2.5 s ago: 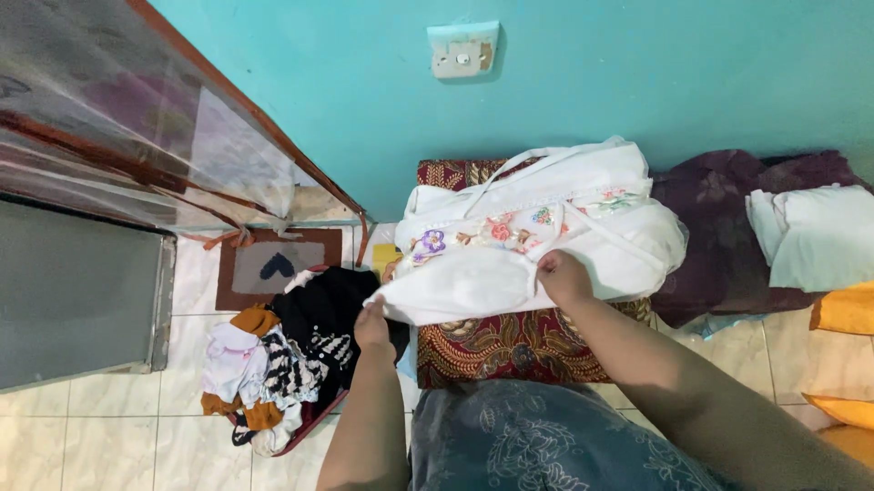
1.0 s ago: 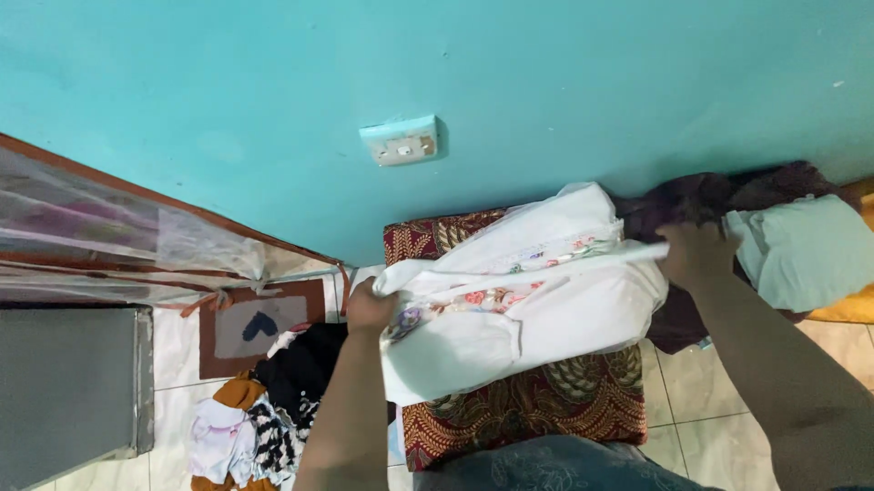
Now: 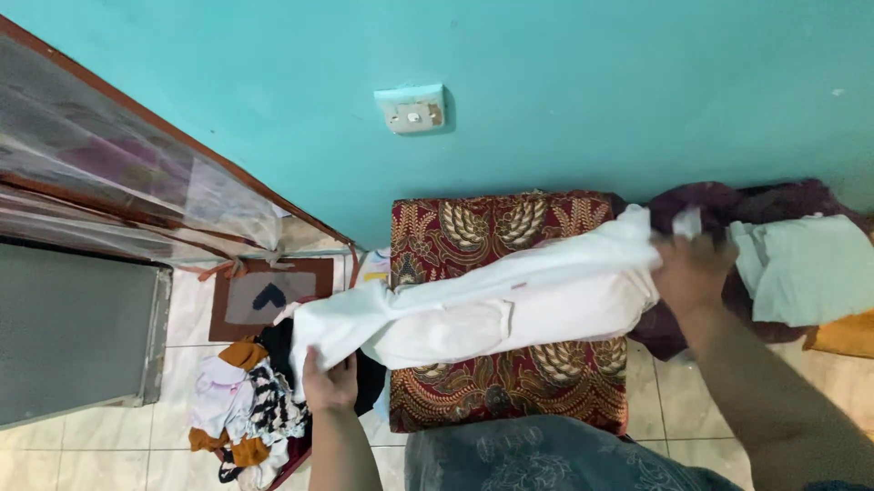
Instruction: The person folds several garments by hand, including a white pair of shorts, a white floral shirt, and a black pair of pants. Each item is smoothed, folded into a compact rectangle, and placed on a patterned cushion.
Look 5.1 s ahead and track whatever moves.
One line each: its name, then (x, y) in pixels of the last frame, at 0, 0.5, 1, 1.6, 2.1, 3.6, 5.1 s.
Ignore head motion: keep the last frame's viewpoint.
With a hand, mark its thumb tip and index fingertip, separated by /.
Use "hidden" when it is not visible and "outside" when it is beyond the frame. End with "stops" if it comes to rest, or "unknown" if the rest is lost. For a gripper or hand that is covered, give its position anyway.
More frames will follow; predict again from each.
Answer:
white floral garment: (492, 303) (500, 287) (529, 279) (493, 295) (508, 281) (478, 253) (413, 274)
left hand: (315, 347)/(325, 334) (311, 362)/(325, 370) (365, 285)/(360, 285) (345, 286)/(353, 287) (361, 313)/(380, 321) (432, 298)/(419, 286) (316, 294)/(363, 272)
right hand: (655, 268)/(654, 241) (600, 265)/(598, 240) (543, 253)/(544, 234) (474, 288)/(484, 257) (443, 268)/(459, 232) (451, 238)/(448, 238) (442, 332)/(436, 314)

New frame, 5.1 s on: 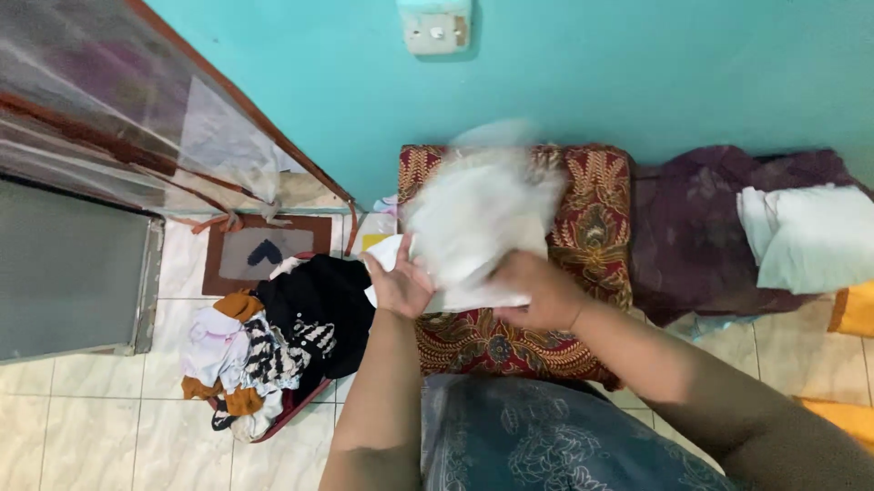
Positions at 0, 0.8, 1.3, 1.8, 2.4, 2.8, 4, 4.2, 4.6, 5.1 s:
white floral garment: (478, 232) (479, 262) (535, 266) (515, 274) (492, 271) (492, 278) (461, 297) (440, 305) (445, 297) (446, 300)
left hand: (367, 248)/(416, 228) (417, 267)/(408, 243) (498, 275)/(477, 259) (441, 242)/(410, 232) (415, 247)/(410, 240) (424, 251)/(411, 264) (416, 266)/(421, 257) (398, 275)/(384, 263) (401, 285)/(371, 274) (396, 257)/(395, 271)
right hand: (508, 296)/(504, 276) (565, 261)/(565, 235) (576, 248)/(608, 229) (539, 275)/(525, 249) (560, 268)/(568, 240) (566, 258)/(590, 234) (491, 294)/(497, 257) (443, 302)/(432, 272) (477, 283)/(496, 243) (467, 294)/(492, 256)

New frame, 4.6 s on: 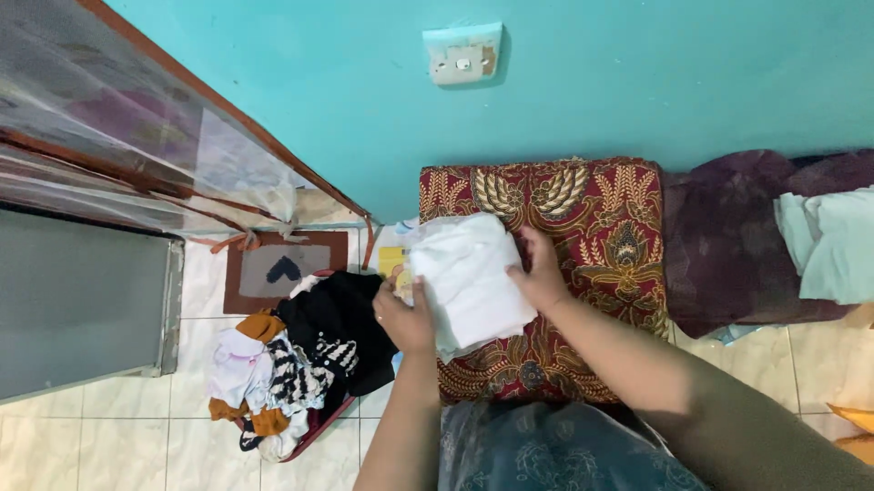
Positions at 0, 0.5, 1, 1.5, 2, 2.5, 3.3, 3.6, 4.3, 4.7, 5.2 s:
white floral garment: (468, 284) (471, 289) (487, 298) (493, 279) (565, 285) (680, 271) (699, 188) (699, 188) hidden hidden hidden
black pants: (341, 316) (341, 316) (341, 316) (341, 316) (341, 316) (341, 316) (341, 316) (341, 316) (341, 316) (341, 316) (302, 180)
left hand: (426, 280)/(396, 270) (420, 254)/(421, 268) (415, 263)/(418, 280) (406, 278)/(477, 276) (486, 272)/(516, 272) (564, 252)/(582, 256) (575, 243)/(555, 216) (466, 249)/(461, 234) (223, 315)/(234, 308) (201, 295)/(209, 290) (226, 242)/(234, 242)
right hand: (503, 273)/(519, 231) (494, 285)/(518, 245) (502, 241)/(520, 231) (514, 329)/(491, 285) (601, 284)/(610, 251) (663, 306)/(675, 276) (637, 242)/(666, 204) (497, 216)/(499, 167) (268, 278)/(245, 247) (282, 227)/(279, 211) (280, 209)/(285, 204)

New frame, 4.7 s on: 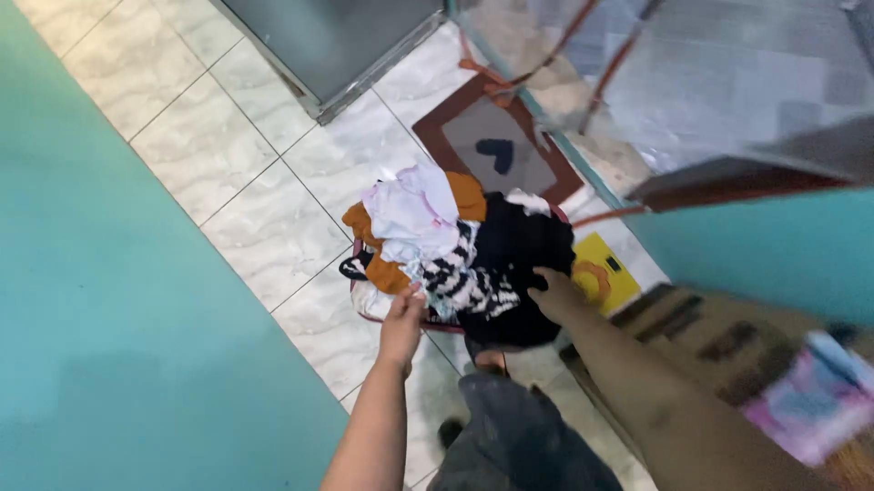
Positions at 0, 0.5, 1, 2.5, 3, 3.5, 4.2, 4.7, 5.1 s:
black pants: (522, 266) (554, 235) (537, 244) (135, 429) outside hidden outside hidden hidden
left hand: (422, 297)/(421, 286) (467, 244)/(466, 242) (459, 269)/(458, 262) outside outside unknown
right hand: (529, 292)/(536, 268) (506, 231)/(510, 228) (578, 233)/(577, 224) (76, 319)/(6, 284) unknown

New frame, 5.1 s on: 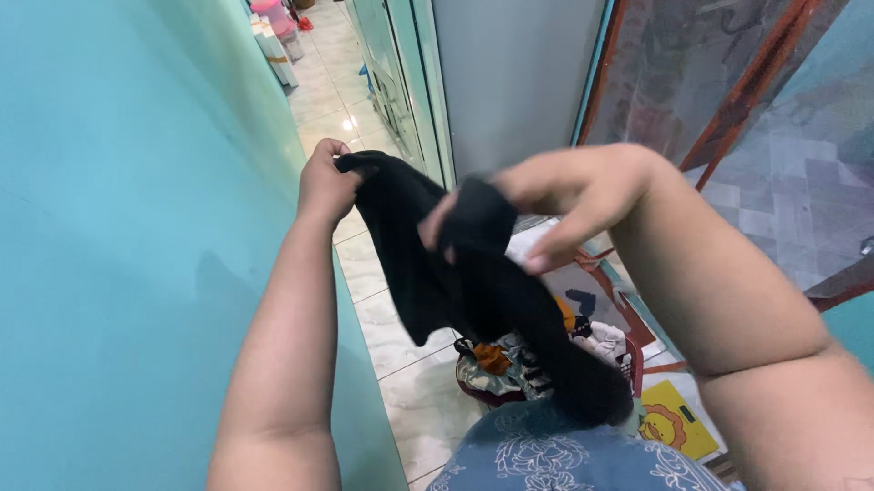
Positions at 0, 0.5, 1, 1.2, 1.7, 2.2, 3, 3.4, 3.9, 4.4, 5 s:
black pants: (471, 280) (454, 276) (437, 268) (440, 264) (458, 257) (476, 283) (459, 249) (467, 256) (590, 245) (781, 414) outside
left hand: (366, 174)/(345, 159) (361, 188)/(365, 170) (390, 195)/(387, 184) (387, 209)/(390, 203) (374, 172)/(389, 179) (421, 186)/(430, 194) (448, 191)/(411, 156) (457, 210)/(431, 160) (505, 359)/(509, 331) (561, 347)/(560, 334) outside
right hand: (532, 259)/(466, 242) (460, 238)/(437, 219) (461, 205)/(454, 159) (469, 199)/(467, 165) (467, 180)/(460, 120) (482, 205)/(511, 173) (469, 136)/(466, 119) (475, 175)/(470, 159) (700, 105)/(669, 96) outside outside

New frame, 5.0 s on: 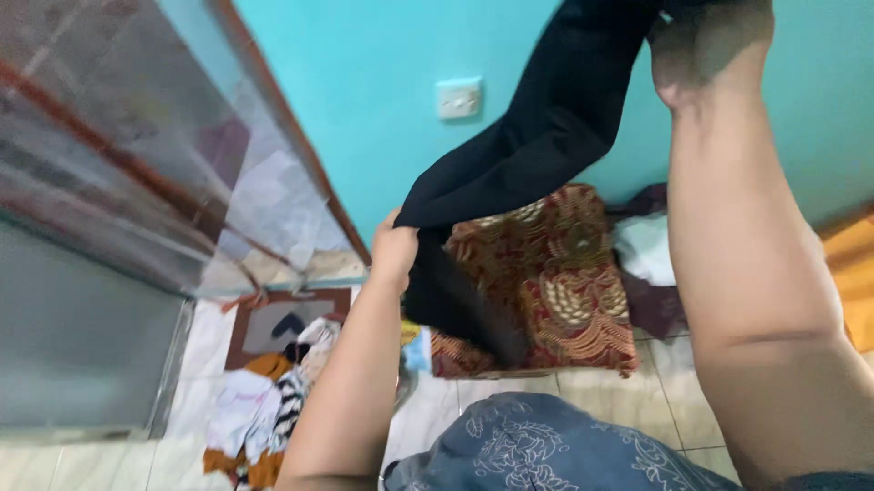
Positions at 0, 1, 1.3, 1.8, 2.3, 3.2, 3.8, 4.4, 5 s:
black pants: (505, 161) (491, 233) (423, 268) (432, 188) (508, 290) (491, 319) (489, 302) (484, 303) (591, 251)
left hand: (417, 216)/(418, 204) (424, 285)/(425, 274) (353, 272)/(359, 243) (294, 264)/(306, 230) (375, 326)/(353, 331) (429, 298)/(427, 289) (377, 310)/(380, 303) (373, 317)/(352, 326) (393, 311)/(370, 299)
right hand: (710, 13)/outside (514, 238)/(515, 240) (534, 206)/(506, 215) (600, 149)/(590, 134) (649, 319)/(658, 322) (593, 283)/(591, 271) (609, 240)/(606, 239) (594, 289)/(588, 305) (724, 222)/(713, 198)

